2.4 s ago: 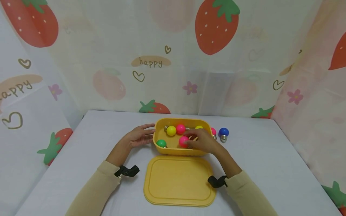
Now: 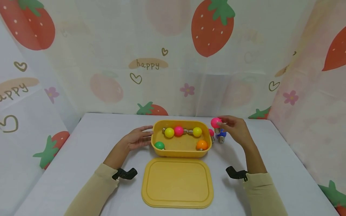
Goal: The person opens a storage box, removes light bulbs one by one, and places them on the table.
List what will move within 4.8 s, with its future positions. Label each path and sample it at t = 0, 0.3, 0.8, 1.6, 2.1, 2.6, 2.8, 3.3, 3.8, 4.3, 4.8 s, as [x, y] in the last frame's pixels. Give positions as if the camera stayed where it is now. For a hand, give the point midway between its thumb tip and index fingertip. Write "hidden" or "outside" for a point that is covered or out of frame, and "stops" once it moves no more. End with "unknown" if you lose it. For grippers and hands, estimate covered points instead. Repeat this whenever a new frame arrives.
pink light bulb: [216, 124] [221, 124] [228, 125] [231, 132] [231, 136] stops
right hand: [212, 119] [217, 119] [223, 120] [228, 126] [228, 130] [228, 130] [227, 130] [230, 127] [229, 122] [219, 120] [206, 123]

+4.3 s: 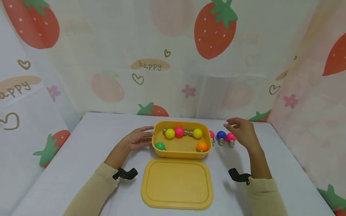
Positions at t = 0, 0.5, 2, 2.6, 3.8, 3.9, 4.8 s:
green light bulb: [160, 146] [160, 146] [160, 146] [160, 146] [165, 143] [166, 141] [188, 133]
right hand: [219, 122] [207, 125] [164, 139] [159, 142] [162, 139] [163, 138] [184, 129]

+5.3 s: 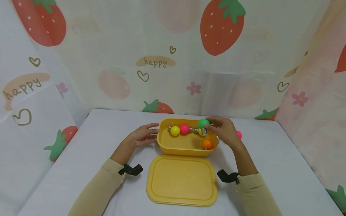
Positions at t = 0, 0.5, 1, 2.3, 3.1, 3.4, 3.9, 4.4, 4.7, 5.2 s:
green light bulb: [204, 125] [219, 121] [229, 121] [248, 130] [247, 137] stops
right hand: [200, 122] [214, 117] [224, 117] [243, 126] [242, 132] [242, 132] [242, 131] [249, 128] [248, 125] [239, 120]

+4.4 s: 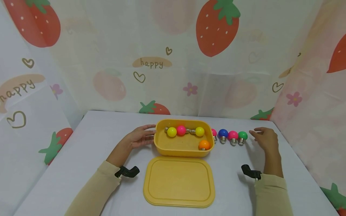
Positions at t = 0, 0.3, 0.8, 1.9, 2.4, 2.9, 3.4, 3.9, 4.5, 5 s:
orange light bulb: [204, 145] [204, 145] [204, 145] [204, 145] [204, 145] [204, 145] [201, 145] [201, 144] [197, 145] [194, 143]
right hand: [245, 128] [244, 125] [235, 120] [212, 124] [201, 130] [194, 136] [195, 139] [196, 140] [193, 141] [189, 139]

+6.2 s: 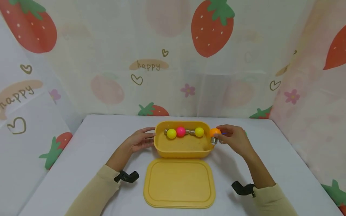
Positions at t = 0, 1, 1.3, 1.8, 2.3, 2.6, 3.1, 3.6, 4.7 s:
orange light bulb: [215, 135] [244, 137] [250, 136] [254, 136] [253, 138] [252, 139] stops
right hand: [210, 130] [238, 131] [245, 131] [248, 131] [247, 133] [246, 134] [245, 134] [248, 133] [216, 126]

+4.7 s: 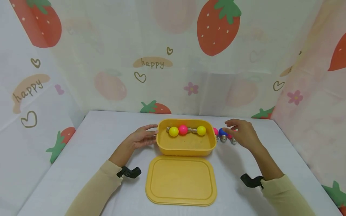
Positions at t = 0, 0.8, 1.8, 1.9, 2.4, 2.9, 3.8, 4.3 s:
yellow light bulb: [174, 131] [174, 131] [173, 131] [172, 132] [169, 134] [170, 133] [182, 132] [191, 133]
right hand: [219, 126] [186, 128] [171, 129] [170, 129] [167, 132] [168, 131] [179, 131] [188, 132]

